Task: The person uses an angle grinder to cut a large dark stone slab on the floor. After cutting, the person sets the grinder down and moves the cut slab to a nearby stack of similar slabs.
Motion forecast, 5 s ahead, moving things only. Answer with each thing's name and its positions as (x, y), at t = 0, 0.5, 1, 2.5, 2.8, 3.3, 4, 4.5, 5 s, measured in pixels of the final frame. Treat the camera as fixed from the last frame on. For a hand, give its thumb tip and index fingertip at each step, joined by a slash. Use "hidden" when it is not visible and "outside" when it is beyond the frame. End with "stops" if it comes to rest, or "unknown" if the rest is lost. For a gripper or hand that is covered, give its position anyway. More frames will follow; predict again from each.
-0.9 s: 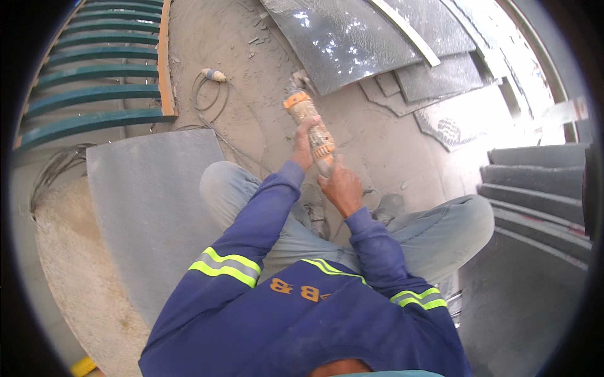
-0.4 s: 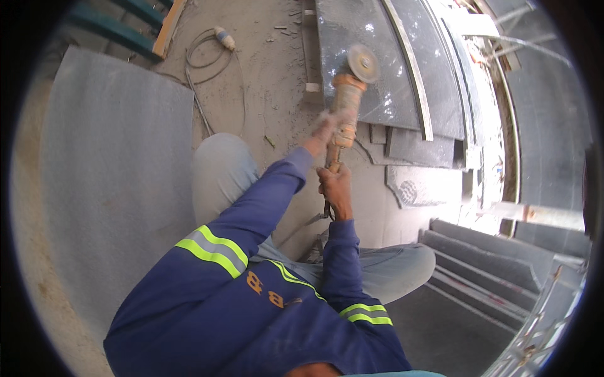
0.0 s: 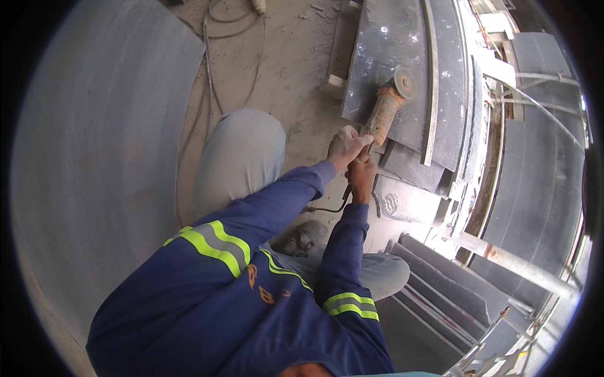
orange angle grinder: (384, 113) (381, 109) (387, 119) (403, 104) (392, 96) (403, 123) (408, 112) (408, 104) (429, 110)
left hand: (371, 140)/(358, 139) (350, 96)/(339, 80) (335, 103)/(328, 105) (394, 174)/(387, 168) (381, 179)/(376, 171) (378, 169)/(376, 168) (381, 183)/(386, 178) (380, 190)/(384, 181) (381, 197)/(380, 188)
right hand: (352, 156)/(354, 160) (345, 154)/(349, 159) (346, 141)/(347, 144) (345, 130)/(346, 134) (339, 123)/(342, 131) (341, 132)/(351, 130) (349, 131)/(356, 134) (349, 132)/(358, 139) (344, 135)/(356, 145)

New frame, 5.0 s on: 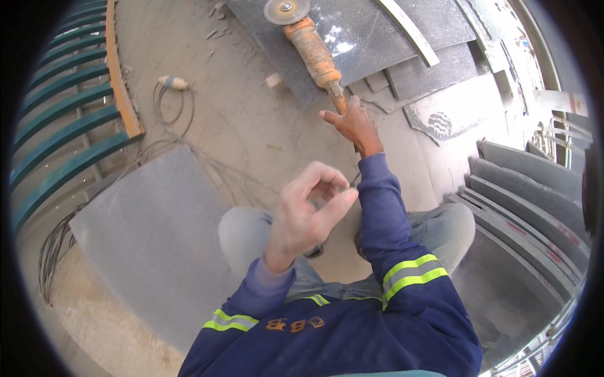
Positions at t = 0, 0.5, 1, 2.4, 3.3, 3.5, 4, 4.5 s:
large dark stone slab: (505, 297) (505, 297) (505, 297) (492, 355) (481, 351) (490, 342) (477, 335) (468, 329)
left hand: (348, 197)/(342, 187) (325, 278)/(322, 277) (168, 293)/(173, 301) (541, 303)/(530, 289) (532, 286)/(524, 272) (540, 275)/(543, 259) (538, 274)/(524, 276) (495, 298)/(488, 285)
right hand: (323, 116)/(348, 107) (389, 220)/(407, 198) (400, 371)/(404, 364) (522, 311)/(547, 294) (521, 312)/(536, 298) (531, 304)/(546, 286) (528, 319)/(540, 304) (477, 344)/(485, 333)

